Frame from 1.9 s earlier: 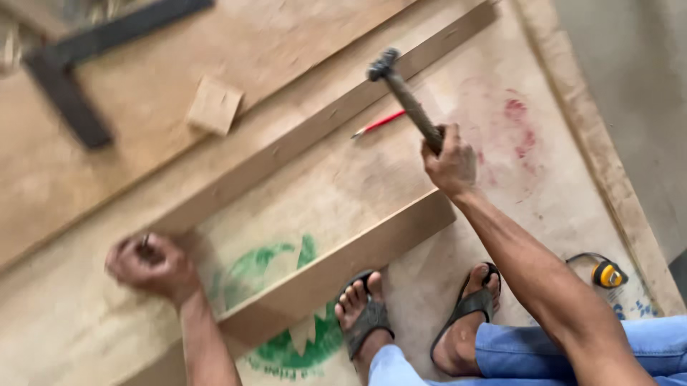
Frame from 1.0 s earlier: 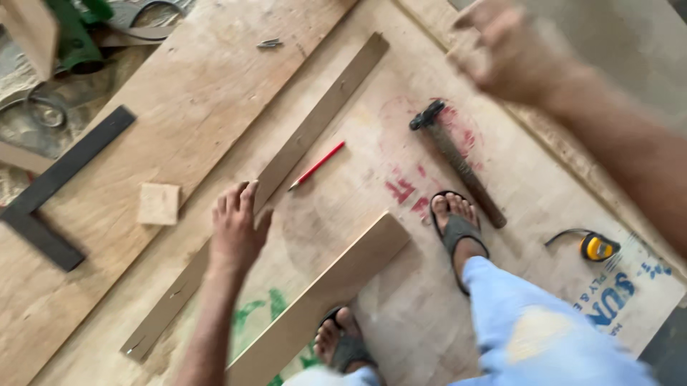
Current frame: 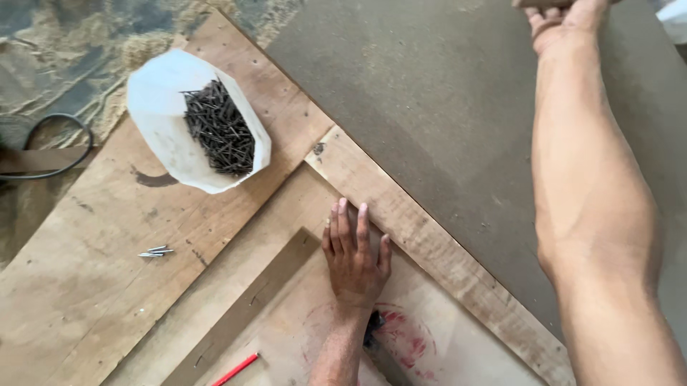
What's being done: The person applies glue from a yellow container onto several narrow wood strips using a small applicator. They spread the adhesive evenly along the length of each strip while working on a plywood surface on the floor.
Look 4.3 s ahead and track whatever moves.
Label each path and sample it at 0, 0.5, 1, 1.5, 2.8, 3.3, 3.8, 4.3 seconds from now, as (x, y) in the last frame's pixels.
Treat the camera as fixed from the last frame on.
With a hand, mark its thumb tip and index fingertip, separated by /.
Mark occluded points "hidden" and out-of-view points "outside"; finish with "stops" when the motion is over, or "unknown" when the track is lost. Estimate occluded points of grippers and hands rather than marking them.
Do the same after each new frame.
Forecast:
dark-faced wooden block: (560, 2) (548, 95) (520, 149) stops
yellow glue container: hidden (481, 67) (481, 67) (416, 176) outside outside outside outside
flat wooden applicator stick: hidden (499, 70) (499, 70) hidden outside outside outside outside
left hand: (387, 233)/(363, 204) (395, 236)/(368, 207) (397, 240)/(365, 213) (389, 250)/(324, 232) outside outside outside outside
right hand: outside (593, 81)/(585, 63) (553, 128)/(620, 84) (391, 216)/(496, 154) outside outside outside outside

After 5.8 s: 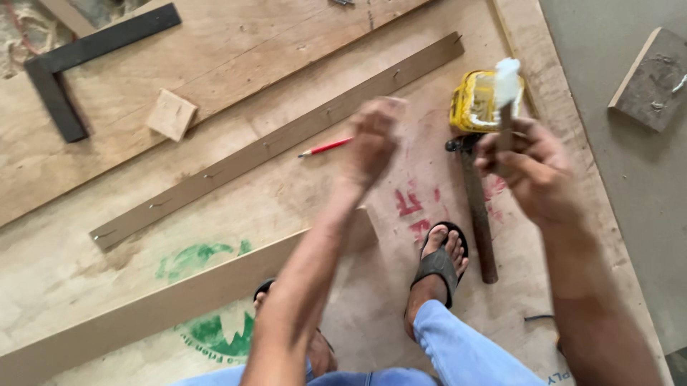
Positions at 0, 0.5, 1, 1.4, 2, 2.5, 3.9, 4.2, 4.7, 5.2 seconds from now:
flat wooden applicator stick: (506, 116) (411, 108) (372, 71) (355, 63) (336, 81) (381, 43) (348, 42) stops
narrow wood strip with nails: (281, 140) (259, 147) (255, 150) (250, 151) (248, 153) (247, 157) (232, 170) (231, 170) (231, 173) (232, 175)
left hand: (394, 135)/(397, 103) (312, 122)/(300, 109) (295, 116)/(291, 125) (296, 116)/(290, 125) (297, 117)/(289, 128) (297, 119)/(291, 129) (289, 129)/(278, 145) stops
right hand: (507, 151)/(499, 121) (424, 135)/(416, 120) (387, 110)/(392, 101) (380, 109)/(392, 100) (373, 128)/(381, 118) (485, 123)/(478, 106) (442, 73)/(426, 55) (436, 80)/(425, 61) (445, 68)/(429, 54) (448, 81)/(431, 63)

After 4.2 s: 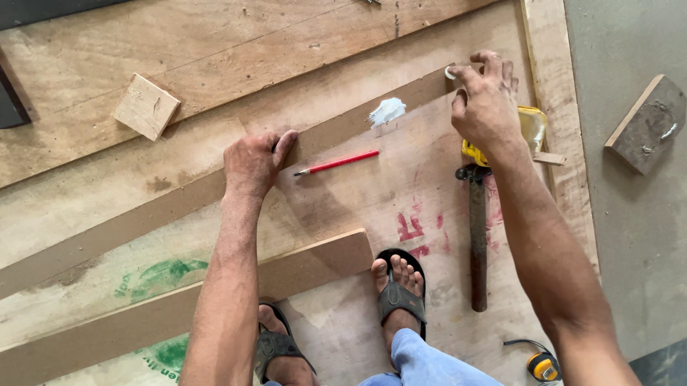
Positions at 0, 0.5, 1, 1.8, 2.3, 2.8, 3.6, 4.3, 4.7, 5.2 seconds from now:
right hand: (463, 101)/(454, 77) (475, 91)/(459, 71) (479, 107)/(462, 83) (409, 127)/(438, 74) (403, 132)/(412, 87) (413, 136)/(443, 89) (428, 122)/(451, 72) (409, 136)/(428, 85) (421, 115)/(438, 69) (424, 124)/(447, 77)

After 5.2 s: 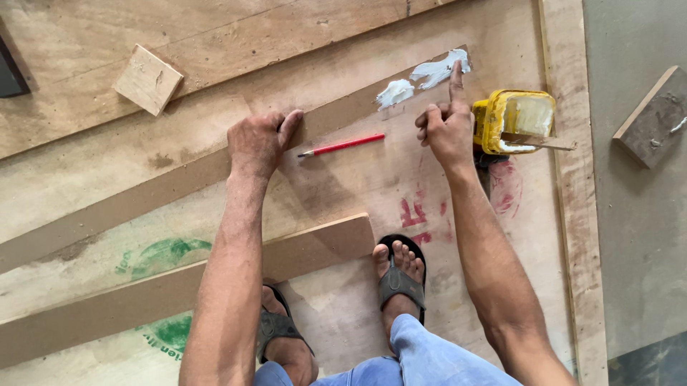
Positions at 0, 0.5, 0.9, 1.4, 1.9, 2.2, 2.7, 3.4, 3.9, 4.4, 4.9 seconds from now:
narrow wood strip with nails: (227, 163) (224, 162) (225, 162) (228, 161) (239, 159) (234, 164) (246, 164) (241, 160) (236, 160) stops
left hand: (300, 116)/(282, 130) (300, 114)/(281, 127) (300, 116)/(284, 129) (303, 114)/(285, 127) (301, 113)/(287, 127) (300, 113)/(286, 126) (282, 96)/(286, 132) (305, 152)/(289, 109) (300, 149)/(286, 111) stops
right hand: (432, 108)/(459, 60) (423, 115)/(436, 68) (450, 34)/outside (589, 6)/(596, 1) (404, 116)/(417, 65) (377, 122)/(392, 75) (317, 171)/(326, 116) (396, 113)/(418, 64) (381, 126)/(395, 79) (382, 120)/(403, 68) (341, 146)/(364, 92)

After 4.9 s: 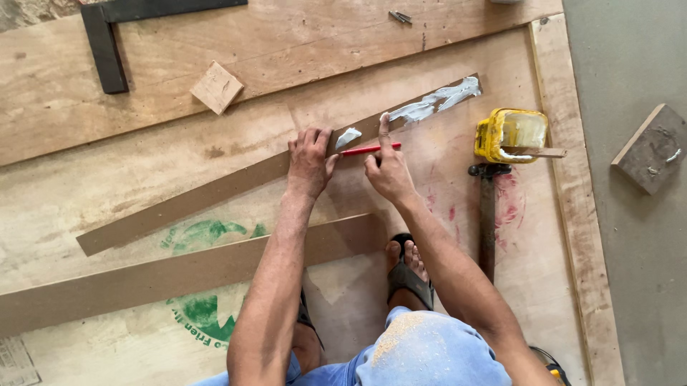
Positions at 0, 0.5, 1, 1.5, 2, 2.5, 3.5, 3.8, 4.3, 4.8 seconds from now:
right hand: (371, 159)/(391, 115) (414, 140)/(435, 100) (413, 140)/(430, 102) (401, 149)/(407, 116) (370, 164)/(387, 126) (357, 165)/(364, 120) (376, 157)/(378, 121) (425, 134)/(443, 97) (433, 129)/(449, 89) (417, 138)/(426, 98)

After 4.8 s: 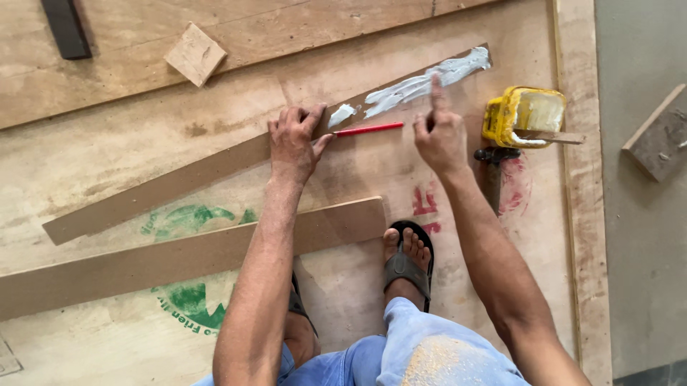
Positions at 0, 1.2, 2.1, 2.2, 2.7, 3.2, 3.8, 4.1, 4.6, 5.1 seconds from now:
narrow wood strip with nails: (269, 145) (287, 138) (389, 94) (391, 90) (389, 92) (387, 94) (380, 98) stops
left hand: (330, 138)/(322, 104) (337, 133)/(327, 97) (349, 129)/(343, 94) (347, 129)/(341, 93) (347, 128)/(343, 91) (344, 131)/(340, 95) (343, 131)/(338, 96) (341, 134)/(332, 95) stops
right hand: (420, 118)/(433, 74) (394, 113)/(420, 57) (468, 77)/(488, 17) (455, 92)/(486, 38) (468, 77)/(497, 40) (431, 97)/(459, 57) (378, 130)/(401, 81) (359, 144)/(377, 90) (385, 121)/(407, 73) (449, 100)/(480, 57)

